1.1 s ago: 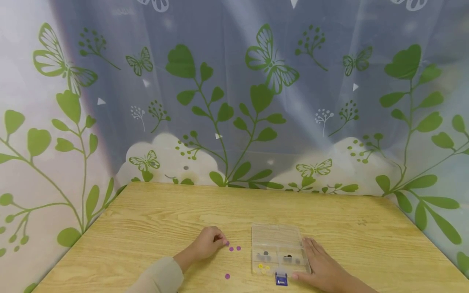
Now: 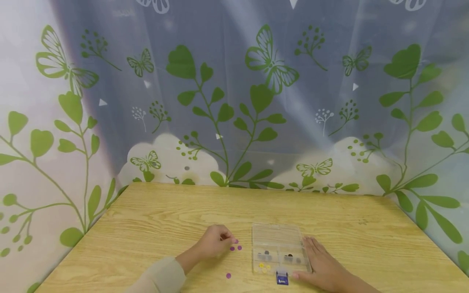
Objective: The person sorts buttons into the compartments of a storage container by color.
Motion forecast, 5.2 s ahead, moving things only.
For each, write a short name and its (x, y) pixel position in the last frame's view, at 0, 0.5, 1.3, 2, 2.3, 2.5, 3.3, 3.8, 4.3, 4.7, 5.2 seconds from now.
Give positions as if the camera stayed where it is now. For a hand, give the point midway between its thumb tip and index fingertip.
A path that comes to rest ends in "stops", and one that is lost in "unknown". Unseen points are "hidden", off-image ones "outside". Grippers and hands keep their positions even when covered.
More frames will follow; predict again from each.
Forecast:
purple button: (237, 241) (246, 242) (260, 244) (273, 249) (281, 252) (285, 255) (293, 261) (294, 265) (290, 271) stops
left hand: (236, 238) (244, 238) (258, 240) (271, 245) (277, 248) (281, 249) (289, 255) (289, 259) (288, 257) (281, 249) (266, 242)

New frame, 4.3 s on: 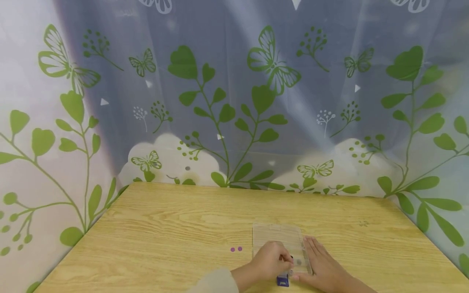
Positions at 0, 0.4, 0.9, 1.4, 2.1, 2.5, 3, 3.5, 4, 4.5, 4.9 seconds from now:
left hand: (289, 258) (282, 250) (267, 243) (258, 241) (246, 236) (239, 235) (236, 241) stops

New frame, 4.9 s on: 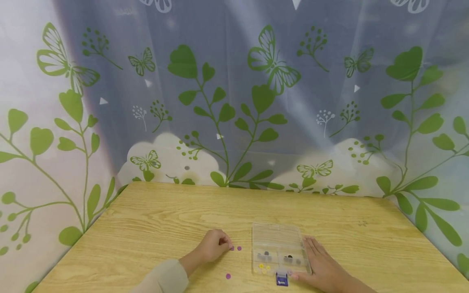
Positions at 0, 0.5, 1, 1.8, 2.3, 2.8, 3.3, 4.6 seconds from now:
purple button: (232, 248) (237, 247) (243, 244) (258, 245) (266, 248) (277, 252) (285, 258) (285, 267)
left hand: (232, 243) (236, 240) (242, 240) (257, 241) (265, 243) (274, 247) (281, 251) (283, 251)

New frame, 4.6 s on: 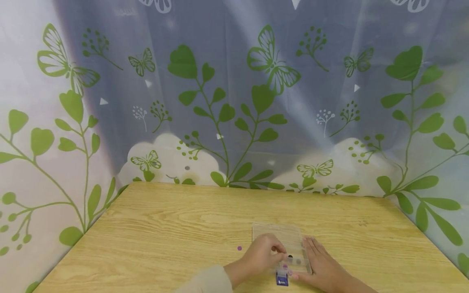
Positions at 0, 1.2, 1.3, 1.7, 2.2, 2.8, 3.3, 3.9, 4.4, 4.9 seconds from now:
left hand: (283, 250) (257, 237) (254, 237) (245, 236) (242, 242) (241, 242) (241, 243) (241, 243) (242, 240) (245, 238)

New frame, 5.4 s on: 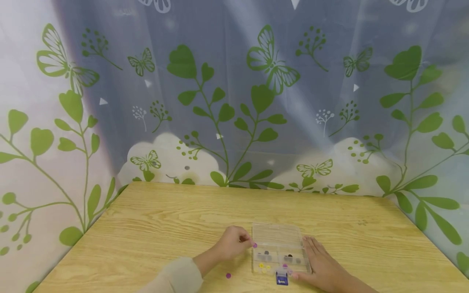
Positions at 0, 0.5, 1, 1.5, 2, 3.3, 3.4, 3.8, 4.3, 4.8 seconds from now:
purple button: (255, 245) (263, 246) (277, 252) (287, 257) (295, 260) (294, 270) stops
left hand: (252, 240) (260, 241) (273, 247) (285, 251) (290, 253) (292, 254) (292, 252) (285, 249) (276, 249) (266, 250)

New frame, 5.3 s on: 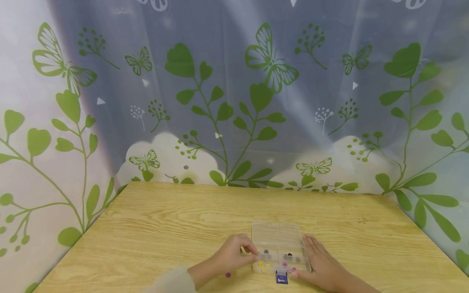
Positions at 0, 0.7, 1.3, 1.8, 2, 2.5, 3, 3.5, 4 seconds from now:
left hand: (257, 252) (245, 256) (236, 262) (232, 267) (232, 268) (230, 269) (230, 268) (231, 265) (231, 262)

